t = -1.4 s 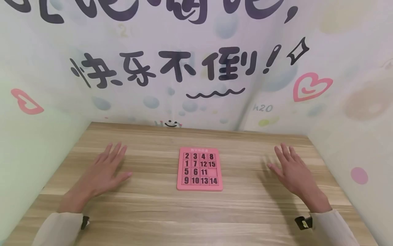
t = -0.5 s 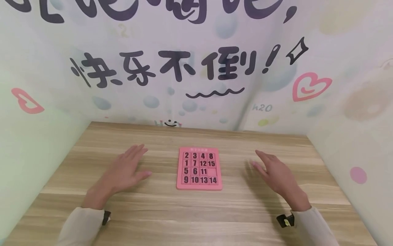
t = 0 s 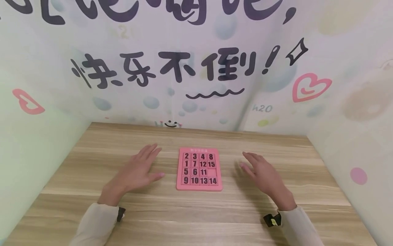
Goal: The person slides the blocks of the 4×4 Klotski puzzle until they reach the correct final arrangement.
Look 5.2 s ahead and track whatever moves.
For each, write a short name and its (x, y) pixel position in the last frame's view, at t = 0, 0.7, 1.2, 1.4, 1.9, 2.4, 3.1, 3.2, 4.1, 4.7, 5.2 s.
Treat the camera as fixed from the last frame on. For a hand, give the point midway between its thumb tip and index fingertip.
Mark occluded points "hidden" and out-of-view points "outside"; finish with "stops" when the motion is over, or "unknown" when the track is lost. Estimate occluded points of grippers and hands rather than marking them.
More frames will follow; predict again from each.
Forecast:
left hand: (162, 160) (177, 160) (182, 167) (184, 167) (184, 168) (183, 171) stops

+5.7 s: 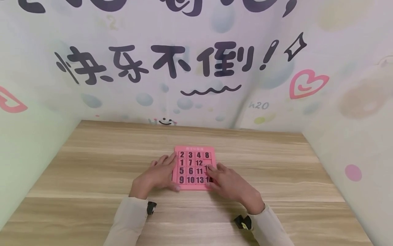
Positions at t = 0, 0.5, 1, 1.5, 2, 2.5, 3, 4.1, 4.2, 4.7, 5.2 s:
right hand: (205, 176) (205, 176) (205, 178) (206, 178) (205, 178) (206, 178) (203, 169) (195, 170) (196, 169) (200, 169) (202, 170)

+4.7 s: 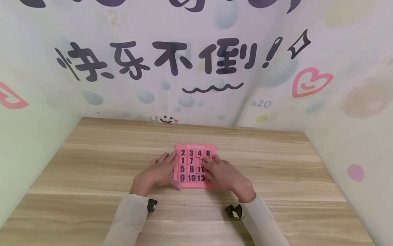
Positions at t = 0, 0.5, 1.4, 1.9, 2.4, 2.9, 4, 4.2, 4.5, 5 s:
right hand: (201, 168) (203, 168) (206, 167) (206, 168) (200, 167) (192, 164) (190, 166) (189, 167) unknown

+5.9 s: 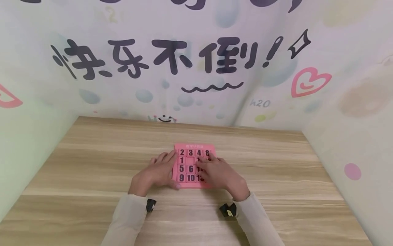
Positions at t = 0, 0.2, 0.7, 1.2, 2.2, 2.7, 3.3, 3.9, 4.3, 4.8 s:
pink number 6 tile: (191, 169) (191, 169) (191, 169) (191, 169) (191, 168) (191, 166) (191, 162) stops
right hand: (195, 167) (197, 167) (197, 167) (194, 170) (190, 177) (189, 175) (188, 171) unknown

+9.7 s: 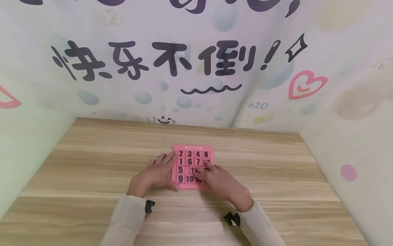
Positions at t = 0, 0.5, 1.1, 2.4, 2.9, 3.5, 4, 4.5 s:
right hand: (197, 177) (197, 178) (195, 176) (206, 165) (196, 172) (193, 176) stops

